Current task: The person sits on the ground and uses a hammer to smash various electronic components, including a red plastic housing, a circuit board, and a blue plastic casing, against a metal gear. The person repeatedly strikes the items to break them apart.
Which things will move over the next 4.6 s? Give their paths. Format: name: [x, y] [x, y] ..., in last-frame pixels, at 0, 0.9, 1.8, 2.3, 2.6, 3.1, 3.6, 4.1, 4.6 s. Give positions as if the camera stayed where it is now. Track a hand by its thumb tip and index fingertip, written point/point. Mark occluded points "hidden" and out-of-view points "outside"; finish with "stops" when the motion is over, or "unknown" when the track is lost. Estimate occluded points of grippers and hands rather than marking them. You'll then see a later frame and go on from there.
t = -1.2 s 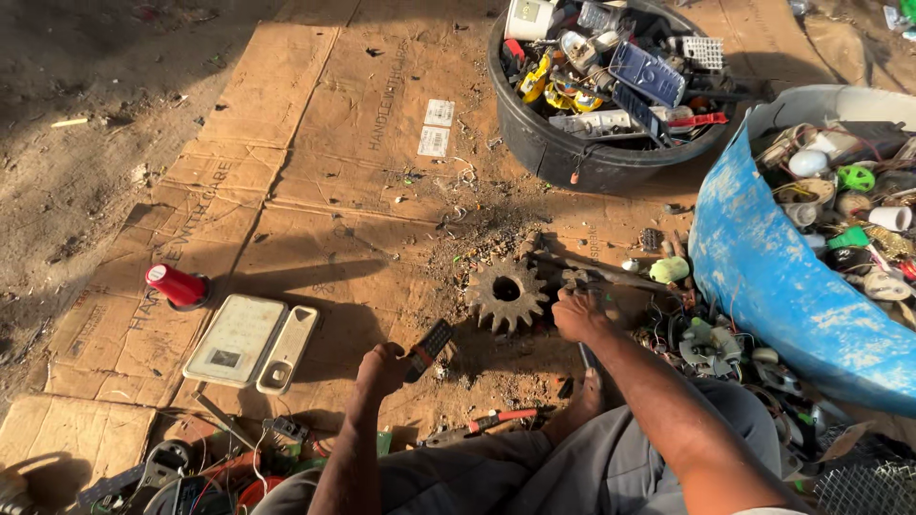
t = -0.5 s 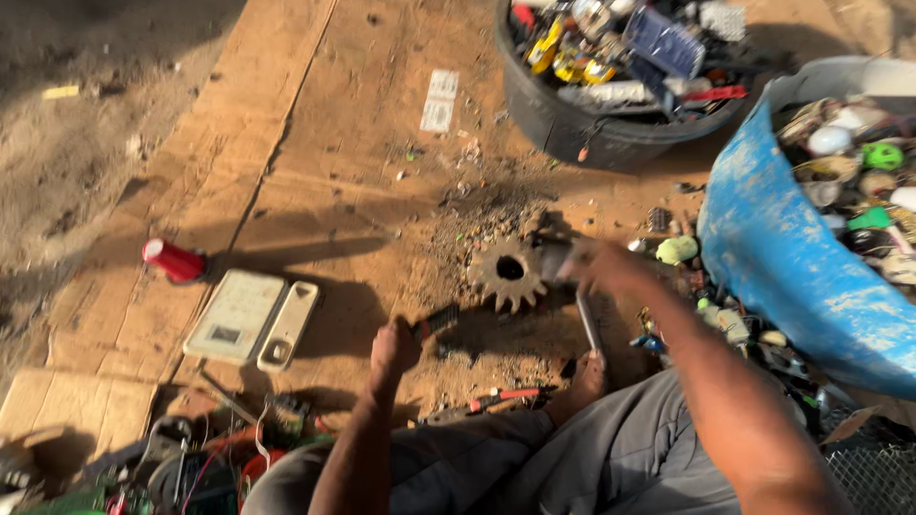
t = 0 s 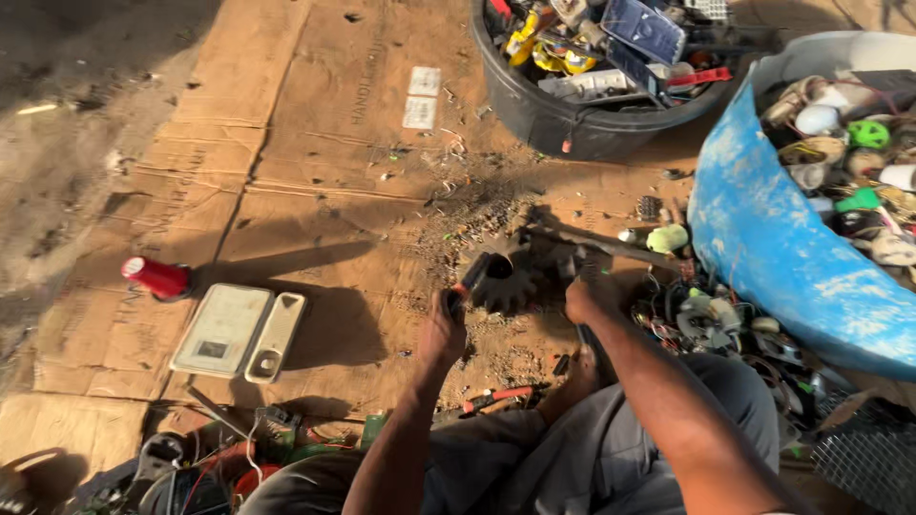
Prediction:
black remote control: [468, 280] [483, 292] [488, 309] [485, 306] [489, 309] [486, 299] [488, 290] [475, 293] [426, 313]
orange rubber band: [461, 290] [477, 296] [487, 306] [481, 311] [487, 310] [483, 305] [487, 297] [474, 308] [455, 308]
left hand: [460, 306]/[451, 294] [483, 325]/[474, 315] [489, 334]/[485, 328] [481, 323]/[482, 327] [490, 333]/[489, 332] [481, 323]/[478, 327] [483, 327]/[464, 292] [468, 315]/[481, 310] [422, 300]/[439, 305]
right hand: [552, 289]/[560, 284] [489, 307]/[495, 303] [500, 322]/[500, 319] [501, 312]/[509, 315] [495, 324]/[496, 316] [491, 321]/[496, 324] [482, 323]/[484, 321] [481, 337]/[487, 330] [457, 346]/[470, 339]

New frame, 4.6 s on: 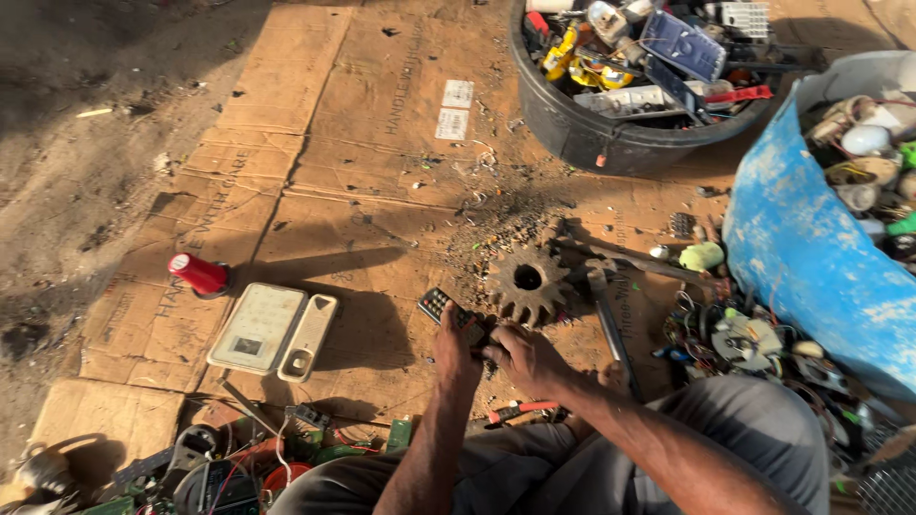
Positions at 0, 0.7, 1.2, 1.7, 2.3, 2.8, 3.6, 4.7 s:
black remote control: [455, 319] [442, 311] [425, 300] [502, 296] [499, 288] [501, 283] [482, 278] [530, 311]
metal-handled hammer: [607, 315] [607, 315] [607, 315] [606, 307] [595, 241] [569, 250] [584, 304] [561, 349]
orange rubber band: [482, 315] [454, 315] [499, 361] [493, 384] stops
left hand: [451, 306]/[467, 312] [423, 299]/[450, 293] [415, 303]/[428, 293] [494, 319]/[480, 292] [492, 312]/[484, 313] [494, 313]/[484, 306] [473, 297]/[468, 291] [501, 325]/[504, 314]
right hand: [486, 352]/[499, 346] [513, 347]/[507, 362] [513, 355]/[515, 345] [594, 326]/[606, 313] [591, 271]/[608, 261] [562, 293]/[573, 287] [561, 308]/[573, 303] [556, 320]/[557, 298]

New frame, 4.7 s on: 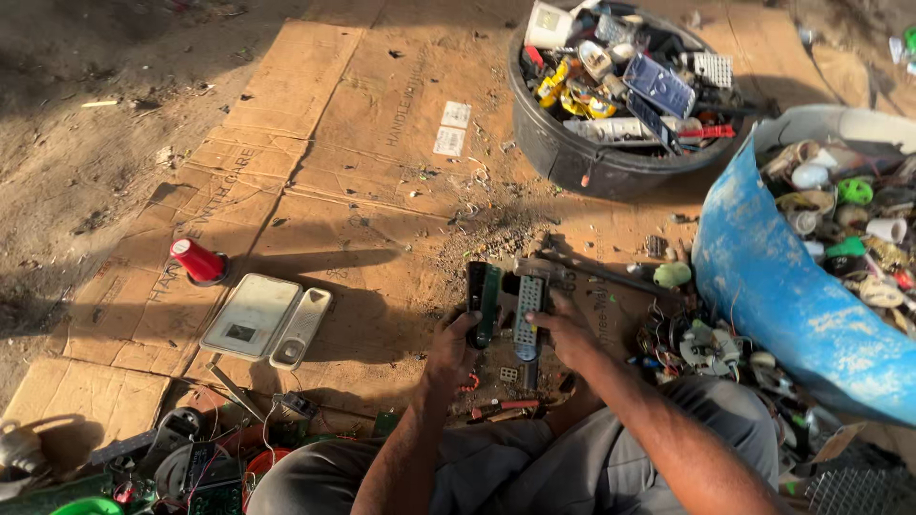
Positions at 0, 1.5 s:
black remote control: [504, 308] [531, 318]
narrow green circuit board: [490, 300] [416, 296]
left hand: [477, 318]/[480, 308] [437, 305]/[455, 326]
right hand: [527, 317]/[529, 298] [553, 288]/[548, 297]

